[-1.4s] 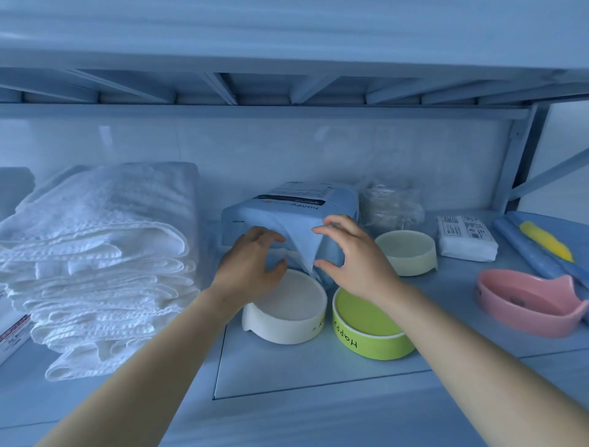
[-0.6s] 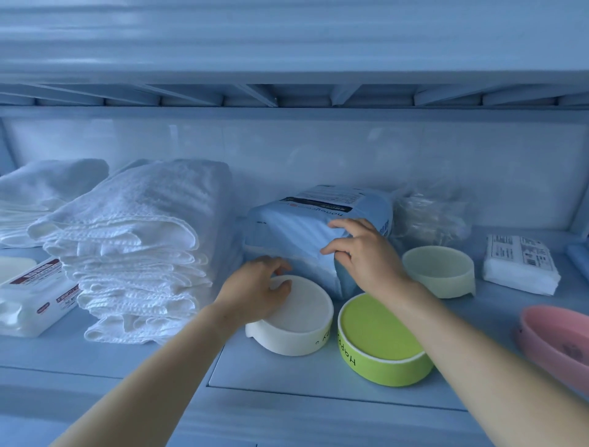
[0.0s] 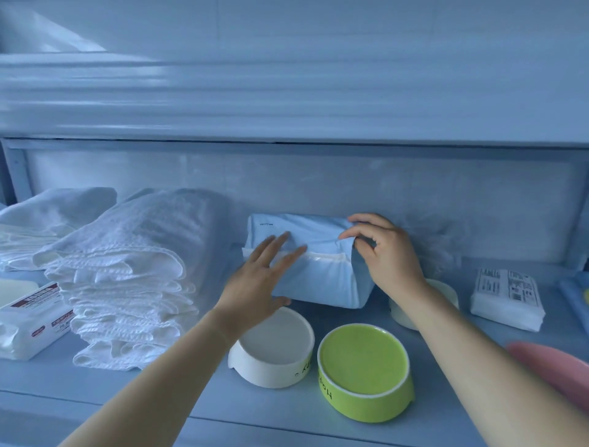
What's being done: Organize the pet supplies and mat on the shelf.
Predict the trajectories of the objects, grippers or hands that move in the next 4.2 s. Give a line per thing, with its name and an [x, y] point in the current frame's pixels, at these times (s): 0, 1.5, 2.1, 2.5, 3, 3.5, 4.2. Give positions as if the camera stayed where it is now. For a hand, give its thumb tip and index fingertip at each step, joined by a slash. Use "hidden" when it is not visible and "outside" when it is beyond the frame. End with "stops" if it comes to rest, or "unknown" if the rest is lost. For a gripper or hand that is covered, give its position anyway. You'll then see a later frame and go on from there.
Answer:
blue honeycare pet pad package: [311, 258] [327, 224] [334, 229] [332, 226] stops
left hand: [290, 296]/[304, 242] [285, 210]/[280, 184] [289, 202]/[303, 169] [310, 256]/[319, 222] [312, 277]/[316, 248] [291, 303]/[296, 287] [255, 332]/[269, 337]
right hand: [360, 239]/[341, 238] [361, 218]/[369, 198] [372, 214]/[385, 174] [346, 255]/[344, 223] [347, 276]/[345, 246] [313, 311]/[305, 278] [268, 359]/[283, 348]

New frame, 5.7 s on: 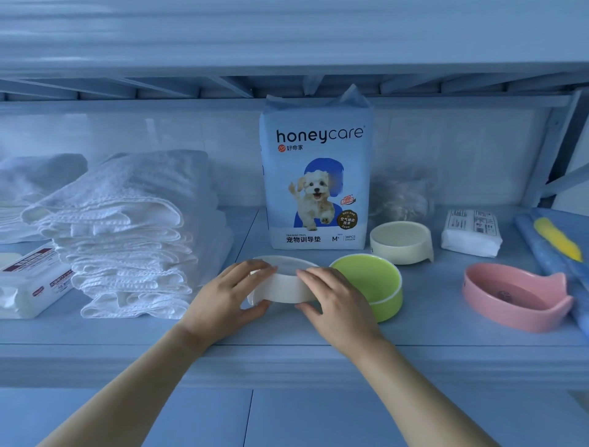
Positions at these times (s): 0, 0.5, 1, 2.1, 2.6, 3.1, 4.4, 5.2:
white pet bowl: [282, 280] [283, 280] [285, 261] [279, 258] [277, 261] [265, 268] [263, 281] [263, 282]
left hand: [267, 295]/[273, 266] [269, 302]/[273, 265] [268, 268]/[275, 238] [265, 229]/[257, 217] [262, 253]/[267, 232] [257, 275]/[254, 257] [261, 287]/[263, 277] [377, 294]/[370, 275]
right hand: [299, 307]/[300, 273] [302, 304]/[303, 272] [306, 273]/[308, 250] [257, 290]/[265, 272] [275, 282]/[270, 280] [275, 292]/[266, 288] [286, 284]/[286, 272] [386, 295]/[383, 289]

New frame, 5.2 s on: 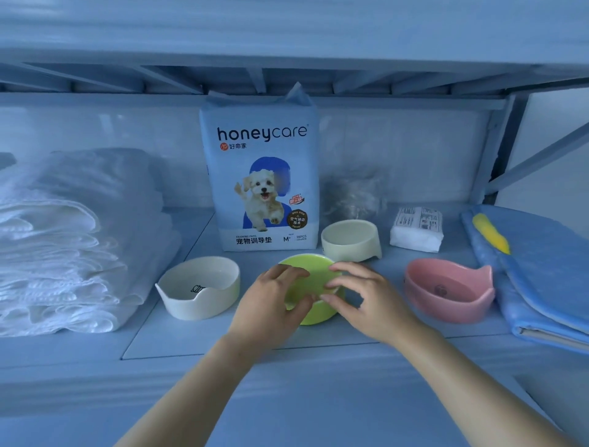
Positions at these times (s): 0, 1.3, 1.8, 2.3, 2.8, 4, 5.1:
lime green pet bowl: [309, 288] [319, 278] [314, 274] [304, 273] [302, 279] [300, 287] [285, 281]
left hand: [314, 295]/[311, 275] [334, 298]/[321, 276] [314, 254]/[304, 240] [284, 234]/[291, 229] [286, 245]/[296, 237] [320, 302]/[311, 289] [438, 304]/[450, 297]
right hand: [322, 296]/[324, 289] [343, 294]/[341, 257] [346, 277]/[342, 241] [348, 270]/[335, 251] [337, 300]/[333, 288] [332, 307]/[328, 281] [463, 287]/[449, 273]

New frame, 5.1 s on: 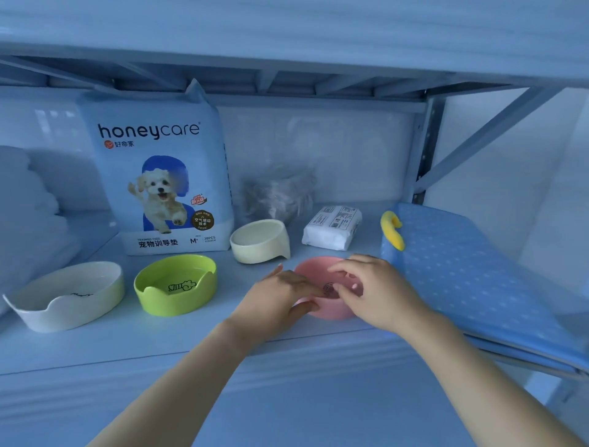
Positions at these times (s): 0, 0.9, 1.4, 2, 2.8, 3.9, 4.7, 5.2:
pink cat-ear pet bowl: [327, 288] [302, 283] stops
small cream pet bowl: [260, 241] [260, 241] [263, 238] [270, 226] [264, 235] [266, 229] [267, 233] [270, 238]
left hand: [314, 302]/[327, 295] [256, 252]/[265, 231] [264, 260]/[268, 229] [259, 239]/[262, 226] [260, 207]/[262, 209] [241, 223]/[245, 199] [255, 221]/[267, 208] [261, 239]/[268, 237]
right hand: [333, 284]/[325, 270] [282, 236]/[279, 231] [289, 249]/[290, 254] [295, 233]/[294, 226] [291, 224]/[277, 211] [283, 218]/[282, 200] [294, 238]/[290, 236] [284, 248]/[283, 241]

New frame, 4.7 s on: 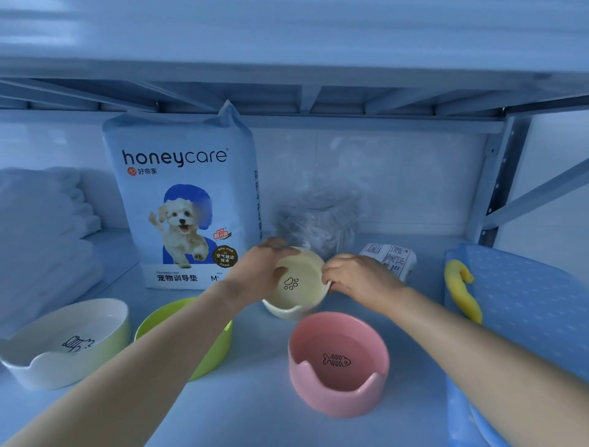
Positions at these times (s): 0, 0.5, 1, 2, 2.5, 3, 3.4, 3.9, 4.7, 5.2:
small white wet wipes pack: [387, 262] [387, 262] [374, 276] [377, 281] [397, 270] [389, 280] [385, 300] [390, 296] stops
clear plastic bag of supplies: [318, 223] [318, 223] [318, 223] [318, 223] [318, 223] [318, 223] [318, 223] [318, 223] [318, 223] [309, 231]
left hand: [284, 264]/[299, 247] [289, 289]/[297, 285] [312, 279]/[318, 278] [359, 291]/[366, 262] [371, 264]/[380, 237] [377, 219]/[369, 224] [375, 273]/[381, 259] [383, 285]/[383, 273] [322, 233]/[328, 211] [301, 231]/[309, 210]
right hand: [330, 288]/[325, 285] [316, 300]/[316, 291] [372, 283]/[367, 262] [398, 306]/[380, 284] [424, 273]/[422, 251] [421, 227]/[417, 220] [388, 282]/[385, 275] [384, 286]/[376, 278] [356, 249]/[352, 234] [317, 226]/[317, 217]

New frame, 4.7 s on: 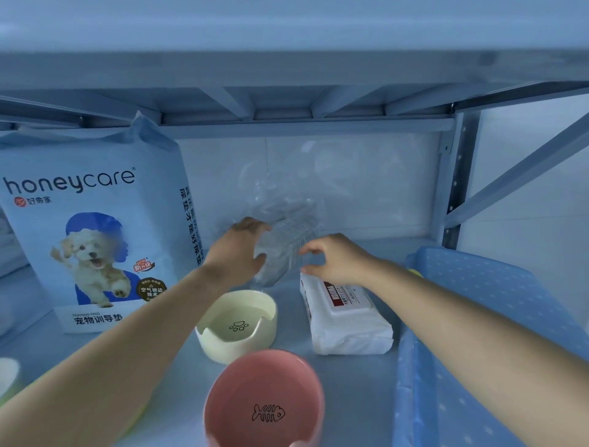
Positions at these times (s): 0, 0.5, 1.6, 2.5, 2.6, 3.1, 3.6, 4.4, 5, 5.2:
clear plastic bag of supplies: [276, 238] [260, 248] [263, 249] [249, 251] stops
folded blue dotted mat with yellow piece: [488, 350] [488, 350] [488, 350] outside outside outside outside outside outside outside
left hand: [264, 253]/[270, 226] [245, 251]/[254, 226] [254, 256]/[260, 228] outside outside outside outside outside outside outside
right hand: [301, 267]/[298, 251] [262, 244]/[264, 233] [292, 243]/[292, 207] outside outside outside outside outside outside outside

